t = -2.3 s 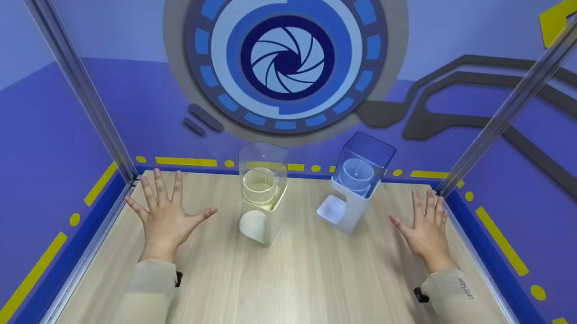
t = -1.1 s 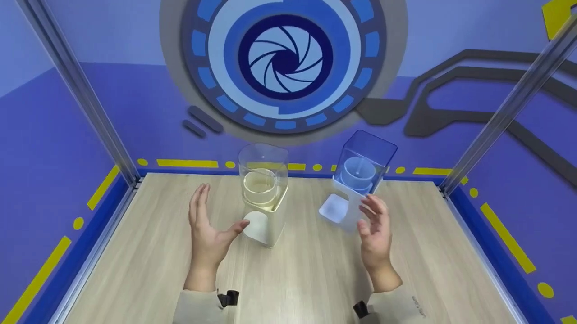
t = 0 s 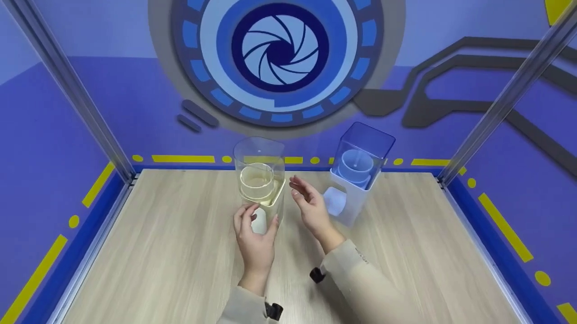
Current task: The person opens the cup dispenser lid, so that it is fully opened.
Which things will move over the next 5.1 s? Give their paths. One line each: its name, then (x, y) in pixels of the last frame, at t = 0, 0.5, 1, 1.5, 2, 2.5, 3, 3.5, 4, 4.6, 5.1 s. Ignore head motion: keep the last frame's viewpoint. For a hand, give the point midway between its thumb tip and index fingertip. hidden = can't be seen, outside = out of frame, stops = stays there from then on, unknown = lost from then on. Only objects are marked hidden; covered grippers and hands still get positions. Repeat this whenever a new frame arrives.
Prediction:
cream cup dispenser body: (261, 200) (261, 199) (263, 199) (266, 200) (271, 202) (275, 205) (276, 210) stops
clear dispenser lid: (260, 165) (260, 165) (262, 166) (265, 166) (270, 168) (274, 170) (276, 174) stops
left hand: (272, 212) (267, 208) (269, 208) (268, 210) (267, 211) (266, 210) (262, 212) (260, 214) (263, 214) (275, 208) (273, 208)
right hand: (297, 187) (288, 185) (288, 186) (291, 191) (295, 197) (296, 204) (295, 215) (295, 217) (302, 182) (288, 169) (294, 172)

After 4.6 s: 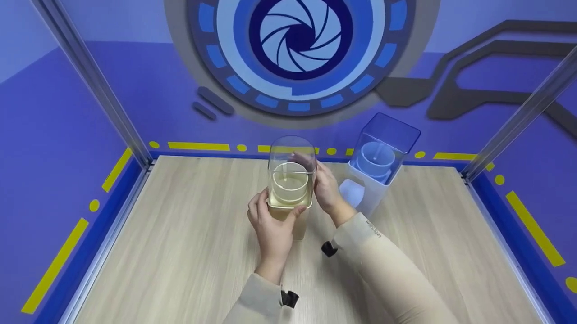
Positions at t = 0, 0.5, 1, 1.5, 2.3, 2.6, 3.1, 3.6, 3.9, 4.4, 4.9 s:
cream cup dispenser body: (290, 202) (291, 205) (291, 207) (294, 208) (299, 212) (300, 212) (300, 213) (297, 214) stops
clear dispenser lid: (292, 167) (293, 169) (294, 171) (298, 174) (303, 178) (304, 179) (304, 179) (302, 181) stops
right hand: (305, 161) (311, 164) (314, 176) (319, 182) (322, 192) (326, 183) (310, 173) (304, 180) (302, 184) (302, 186) (306, 175)

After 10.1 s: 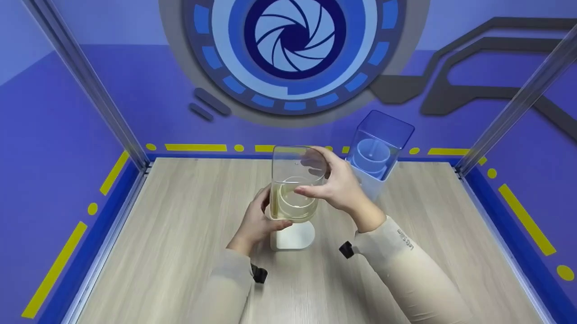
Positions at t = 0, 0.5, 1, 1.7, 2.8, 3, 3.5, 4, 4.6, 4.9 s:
clear dispenser lid: (298, 176) (301, 171) (306, 145) (300, 142) (288, 166) (287, 167) (290, 169) stops
left hand: (290, 204) (288, 205) (288, 205) (288, 206) (288, 206) (287, 207) (288, 207) (286, 206) (282, 202) (270, 188)
right hand: (302, 172) (306, 166) (310, 140) (305, 137) (292, 166) (292, 170) (297, 172) (299, 171) (315, 172) (330, 183)

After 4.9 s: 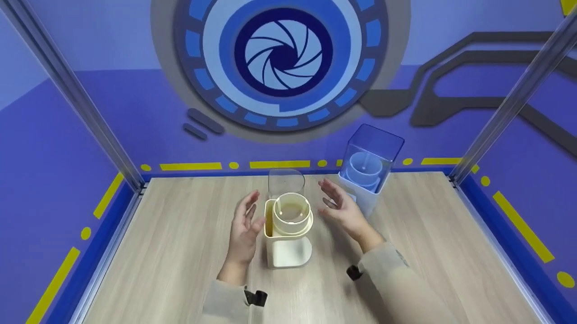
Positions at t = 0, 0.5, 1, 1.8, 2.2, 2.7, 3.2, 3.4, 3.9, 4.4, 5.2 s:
blue cup dispenser with lid: (363, 176) (363, 176) (363, 176) (365, 176) (364, 176) (363, 178) (366, 181) (367, 184) (371, 194) (373, 203) (373, 204)
left hand: (264, 205) (277, 203) (348, 211) (369, 195) (368, 193) (363, 194) (362, 198) (360, 202) (359, 211) (359, 220) (361, 223)
right hand: (325, 198) (358, 213) (397, 196) (396, 174) (391, 171) (390, 178) (393, 188) (394, 193) (396, 209) (398, 221) (413, 195)

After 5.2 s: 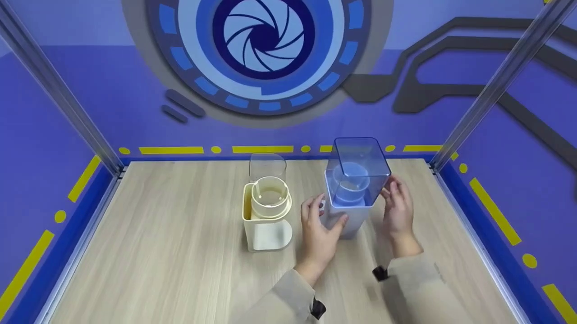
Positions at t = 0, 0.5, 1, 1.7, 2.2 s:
blue cup dispenser with lid: (352, 188) (352, 187) (356, 190) (359, 195) (361, 196)

